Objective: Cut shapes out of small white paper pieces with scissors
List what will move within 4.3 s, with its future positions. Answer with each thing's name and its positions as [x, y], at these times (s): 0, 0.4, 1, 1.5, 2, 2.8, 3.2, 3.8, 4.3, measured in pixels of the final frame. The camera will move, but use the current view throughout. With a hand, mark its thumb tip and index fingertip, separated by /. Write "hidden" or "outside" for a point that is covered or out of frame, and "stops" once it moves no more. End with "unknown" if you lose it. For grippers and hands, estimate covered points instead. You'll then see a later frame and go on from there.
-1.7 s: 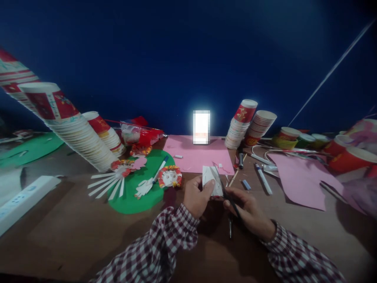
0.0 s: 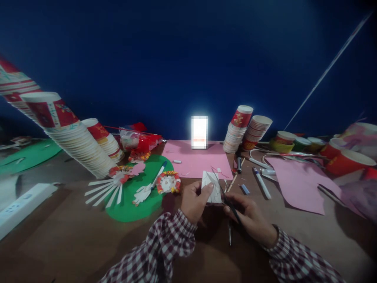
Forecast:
small white paper piece with drawn outline: [211, 186] [211, 187] [210, 187] [211, 188] [211, 188] [212, 189] [212, 190] [212, 190] [210, 194]

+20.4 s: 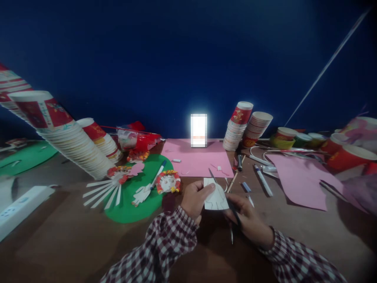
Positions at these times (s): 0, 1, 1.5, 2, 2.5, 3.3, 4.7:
small white paper piece with drawn outline: [215, 195] [219, 202] [222, 195] [220, 194] [218, 187] [207, 180] [204, 178]
black-handled scissors: [224, 196] [235, 186] [237, 182] [245, 179] [240, 183] [236, 184] [221, 198]
left hand: [218, 184]/[216, 188] [226, 193]/[221, 190] [228, 198]/[223, 189] [223, 193]/[221, 191] [224, 189]/[222, 185] [218, 184]/[214, 186] [212, 183]/[211, 183]
right hand: [218, 213]/[214, 203] [225, 202]/[225, 187] [228, 196]/[230, 181] [235, 190]/[235, 176] [230, 193]/[231, 177] [231, 193]/[227, 184] [221, 209]/[212, 198]

